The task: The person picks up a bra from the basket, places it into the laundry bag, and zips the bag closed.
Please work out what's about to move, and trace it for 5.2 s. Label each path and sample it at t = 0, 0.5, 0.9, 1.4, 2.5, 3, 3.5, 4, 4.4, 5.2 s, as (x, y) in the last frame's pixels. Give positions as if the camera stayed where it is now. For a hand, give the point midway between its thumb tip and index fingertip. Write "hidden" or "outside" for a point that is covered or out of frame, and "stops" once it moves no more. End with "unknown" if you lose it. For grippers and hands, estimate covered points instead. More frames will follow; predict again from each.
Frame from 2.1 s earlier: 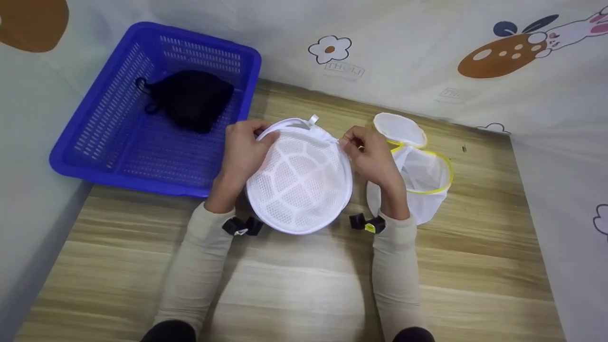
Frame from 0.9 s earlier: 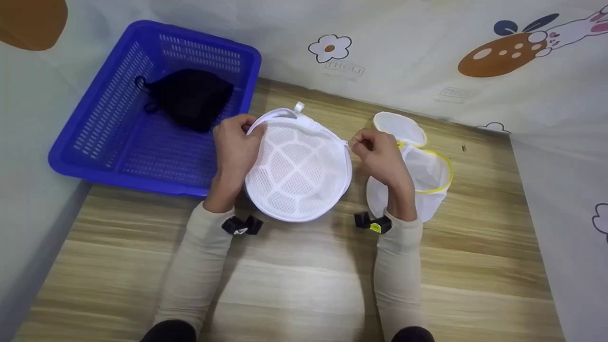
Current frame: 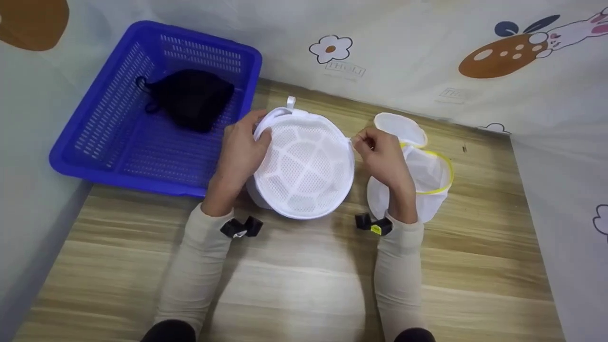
round white mesh laundry bag: (303, 165) (304, 167) (311, 180) (313, 189) (312, 189) (310, 187) (309, 186) (308, 183) stops
left hand: (266, 124) (277, 125) (284, 135) (292, 146) (282, 146) (280, 143) (278, 141) (275, 139) (274, 138) (271, 136)

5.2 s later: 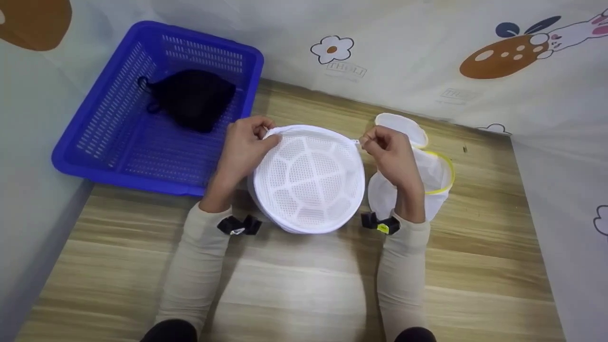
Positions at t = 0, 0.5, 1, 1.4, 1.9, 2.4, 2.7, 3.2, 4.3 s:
round white mesh laundry bag: (308, 179) (306, 177) (305, 175) (305, 174) (304, 172) (306, 171) (307, 170) (317, 180) (314, 190)
left hand: (272, 136) (269, 135) (267, 133) (267, 133) (264, 132) (264, 132) (265, 132) (280, 146) (290, 148)

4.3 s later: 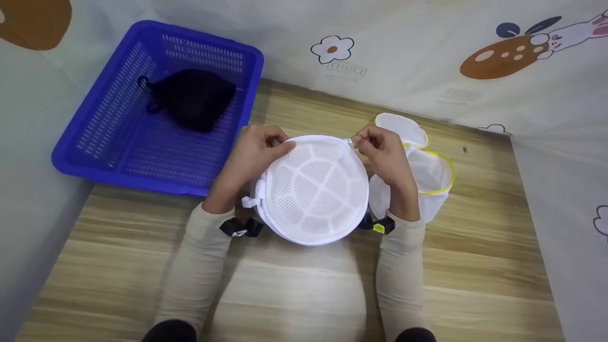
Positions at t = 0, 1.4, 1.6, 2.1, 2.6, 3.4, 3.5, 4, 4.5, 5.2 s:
round white mesh laundry bag: (313, 190) (312, 187) (312, 187) (311, 184) (309, 181) (308, 177) (308, 177) (308, 177) (307, 174) (315, 176)
left hand: (288, 148) (282, 145) (282, 145) (280, 142) (278, 139) (274, 136) (274, 136) (273, 136) (270, 134) (281, 137)
right hand: (351, 144) (359, 147) (358, 147) (359, 147) (362, 148) stops

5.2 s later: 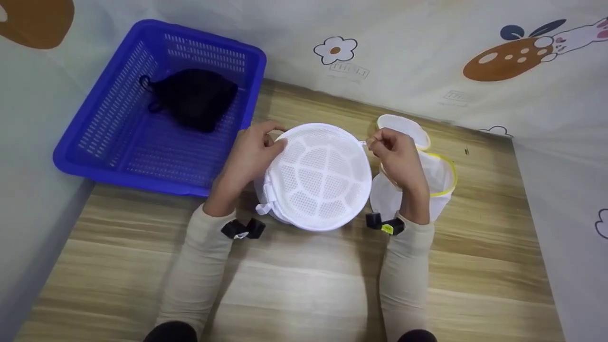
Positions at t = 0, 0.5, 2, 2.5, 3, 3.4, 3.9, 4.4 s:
round white mesh laundry bag: (316, 177) (324, 189) (320, 197) (318, 195) (316, 191) (315, 189) stops
left hand: (282, 138) (292, 152) (292, 150) (289, 148) (283, 145) (281, 143) stops

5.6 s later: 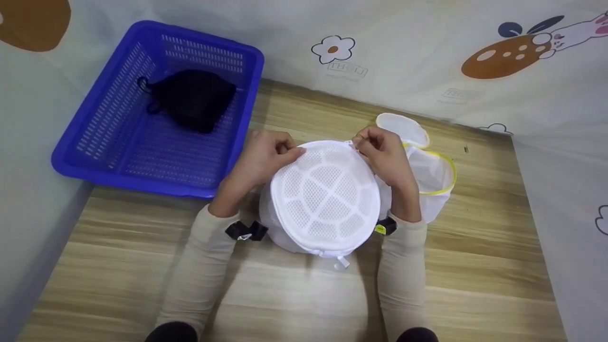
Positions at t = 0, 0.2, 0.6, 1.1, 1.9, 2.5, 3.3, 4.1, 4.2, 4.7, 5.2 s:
round white mesh laundry bag: (323, 198) (322, 198) (321, 197) (318, 193) (316, 191) (314, 188) (313, 185) (311, 181) (311, 181) (310, 177) (315, 177)
left hand: (296, 156) (294, 154) (292, 154) (288, 150) (284, 147) (281, 145) (277, 142) (272, 140) (272, 139) (269, 137) (278, 132)
right hand: (352, 146) (353, 147) (356, 148) (357, 147) (360, 149) (361, 149) (363, 148) stops

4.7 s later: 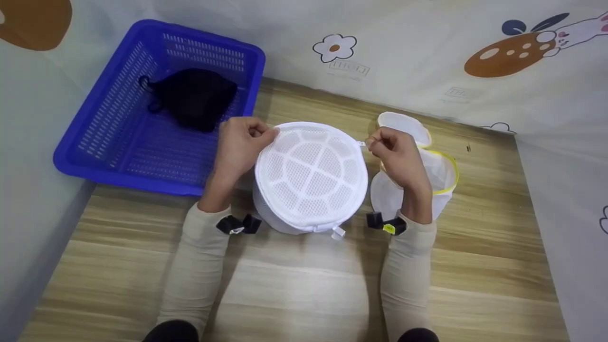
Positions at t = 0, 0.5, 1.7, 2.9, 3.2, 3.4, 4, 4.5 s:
round white mesh laundry bag: (311, 177) (316, 176) (318, 193) (314, 187) (314, 187) (314, 186) (312, 182) (310, 179)
left hand: (270, 136) (279, 131) (291, 149) (280, 143) (280, 142) (280, 142) (275, 139) (272, 137)

